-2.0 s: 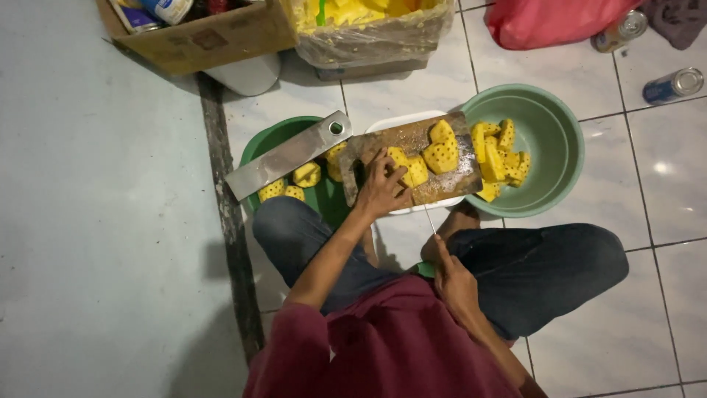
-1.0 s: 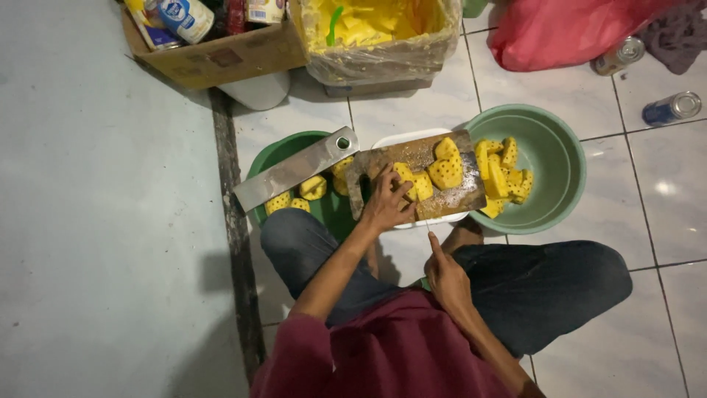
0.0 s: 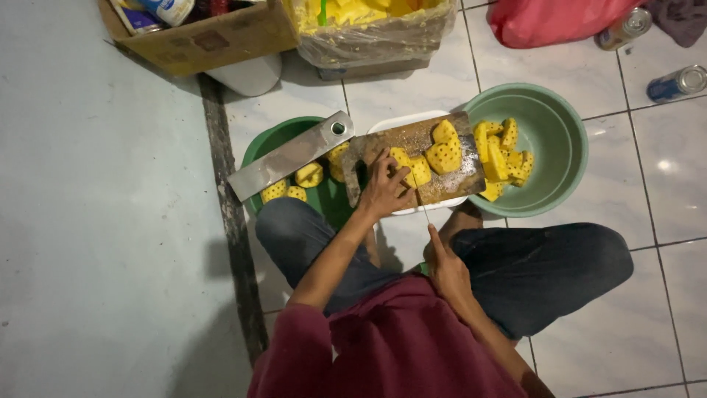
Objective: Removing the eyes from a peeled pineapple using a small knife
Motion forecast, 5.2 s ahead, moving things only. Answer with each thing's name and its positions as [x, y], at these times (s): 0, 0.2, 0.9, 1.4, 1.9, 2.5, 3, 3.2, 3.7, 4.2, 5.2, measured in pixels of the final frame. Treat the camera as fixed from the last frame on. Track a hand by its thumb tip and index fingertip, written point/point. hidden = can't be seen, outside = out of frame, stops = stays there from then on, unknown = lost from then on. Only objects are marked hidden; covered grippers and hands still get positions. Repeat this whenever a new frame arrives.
small knife: [428, 217] [433, 227] [423, 197] [419, 192] [417, 184] [424, 205] [422, 206] [415, 185] [424, 215] [432, 210] [415, 180]
right hand: [439, 257]/[430, 226] [444, 272]/[438, 238] [427, 229]/[426, 199] [422, 226]/[421, 195] [419, 212]/[416, 181] [429, 244]/[426, 212] [428, 243]/[425, 212] [416, 215]/[415, 183] [434, 256]/[428, 222] [438, 253]/[436, 218] [415, 209]/[412, 181]

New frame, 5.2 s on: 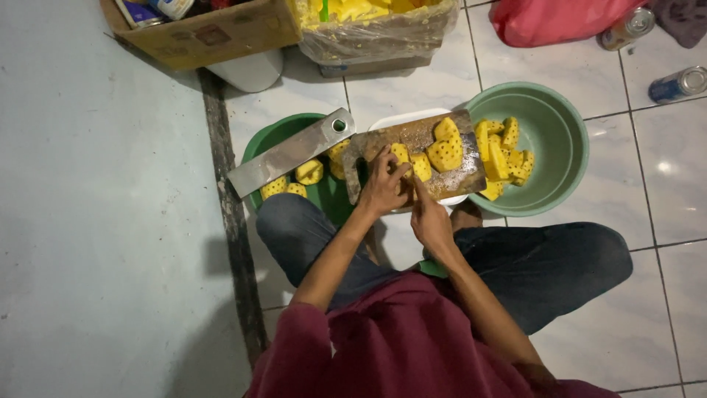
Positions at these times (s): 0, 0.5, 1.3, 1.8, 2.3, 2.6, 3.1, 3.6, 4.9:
small knife: [416, 178] [418, 185] [418, 194] [416, 193] [419, 197] [416, 185] [417, 186] [420, 200] [438, 222]
right hand: [416, 207]/[414, 179] [421, 213]/[417, 186] [425, 227]/[421, 199] [422, 226]/[417, 198] [424, 227]/[420, 201] [418, 213]/[414, 187] [419, 216]/[415, 186] [427, 233]/[423, 208] [449, 263]/[448, 232]

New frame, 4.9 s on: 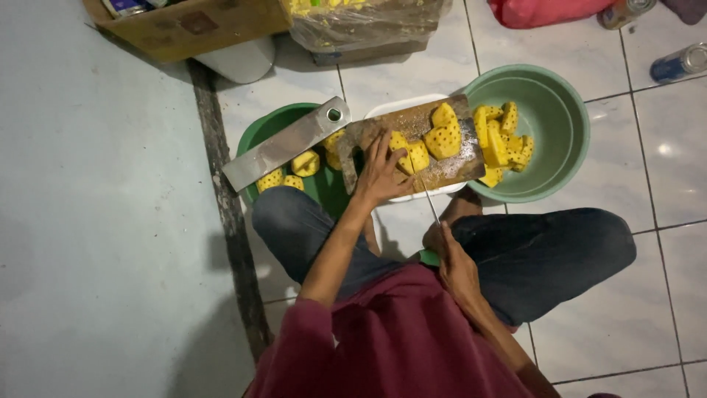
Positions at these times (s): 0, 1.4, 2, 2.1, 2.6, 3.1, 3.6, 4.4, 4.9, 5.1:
small knife: [434, 212] [416, 185] [411, 175] [413, 180] [415, 184] [417, 186] [419, 187] [414, 178] [415, 181] [420, 194]
left hand: [413, 177]/[405, 152] [399, 169]/[402, 157] stops
right hand: [446, 253]/[444, 222] [421, 216]/[420, 188] [416, 203]/[414, 173] [418, 210]/[415, 181] [419, 213]/[416, 184] [422, 218]/[419, 190] [427, 222]/[422, 194] [418, 211]/[416, 184] [421, 214]/[418, 188] [428, 227]/[423, 201]

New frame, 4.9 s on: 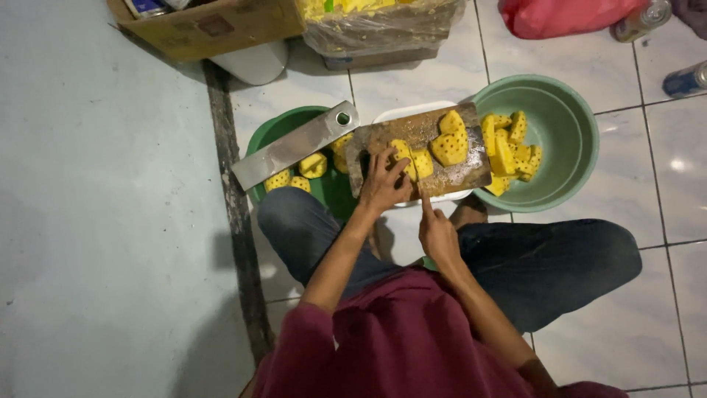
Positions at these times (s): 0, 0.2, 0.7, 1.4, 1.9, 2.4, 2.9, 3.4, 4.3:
small knife: [421, 185] [425, 198] [427, 197] [420, 183] [421, 185] [427, 199] [420, 184] [423, 197] [422, 189]
right hand: [426, 218]/[424, 191] [432, 231]/[429, 204] [433, 230]/[429, 203] [424, 210]/[419, 186] [424, 211]/[421, 184] [433, 233]/[430, 207] [422, 208]/[418, 184] [430, 230]/[426, 203] [424, 219]/[422, 192]

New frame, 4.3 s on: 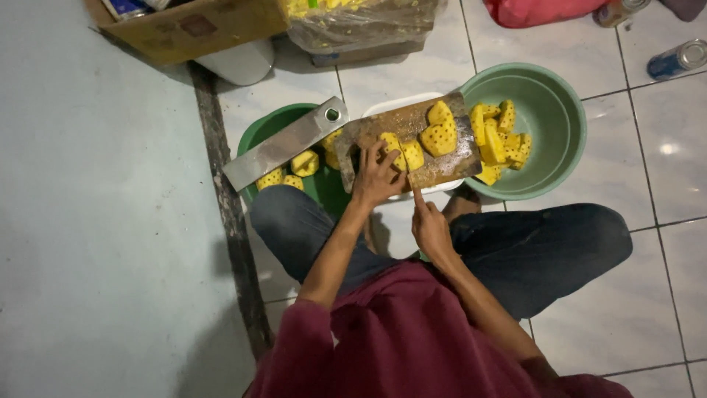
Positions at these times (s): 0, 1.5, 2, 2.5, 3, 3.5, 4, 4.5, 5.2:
small knife: [413, 182] [420, 194] [410, 184] [406, 177] [421, 206] [416, 188] [409, 185] [413, 185] [444, 199]
left hand: [403, 172]/[399, 153] [407, 179]/[392, 141] [394, 165]/[396, 149] [396, 165]/[396, 150] [398, 167]/[396, 149] [401, 172]/[396, 142] [402, 172]/[396, 143] [408, 177]/[394, 137] [391, 173]/[380, 153]
right hand: [418, 212]/[414, 186] [427, 227]/[422, 200] [416, 217]/[413, 188] [410, 209]/[408, 180] [429, 247]/[426, 212] [423, 222]/[420, 192] [418, 223]/[414, 191] [423, 221]/[420, 190] [449, 234]/[452, 201]

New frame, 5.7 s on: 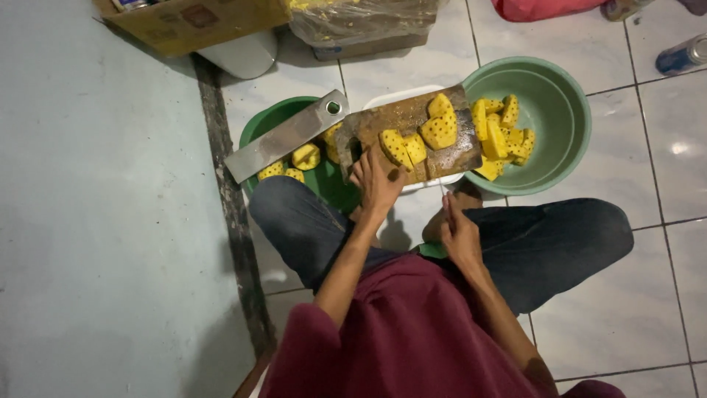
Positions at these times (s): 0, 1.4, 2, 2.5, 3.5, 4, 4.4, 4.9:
small knife: [441, 186] [447, 194] [401, 155] [372, 139] [368, 133] [361, 130] stops
long peeled pineapple wedge: [394, 148] [398, 132] [385, 139] [385, 139] [387, 135] [387, 133] [390, 140] [389, 141]
short peeled pineapple chunk: [415, 148] [407, 140] [401, 146] [398, 150] [400, 150] [405, 155] [412, 158] [482, 125]
left hand: [403, 170]/[378, 144] [413, 149]/[387, 114] [414, 174]/[410, 169] [375, 165]/[374, 168] [390, 162]/[380, 137] [394, 156]/[380, 135] [394, 156]/[388, 135] [392, 153]/[392, 132]
right hand: [446, 226]/[449, 194] [456, 230]/[453, 199] [409, 185]/[400, 164] [394, 170]/[406, 135] [391, 167]/[404, 128] [402, 177]/[405, 142] [411, 176]/[417, 147] [474, 139]/[491, 116]

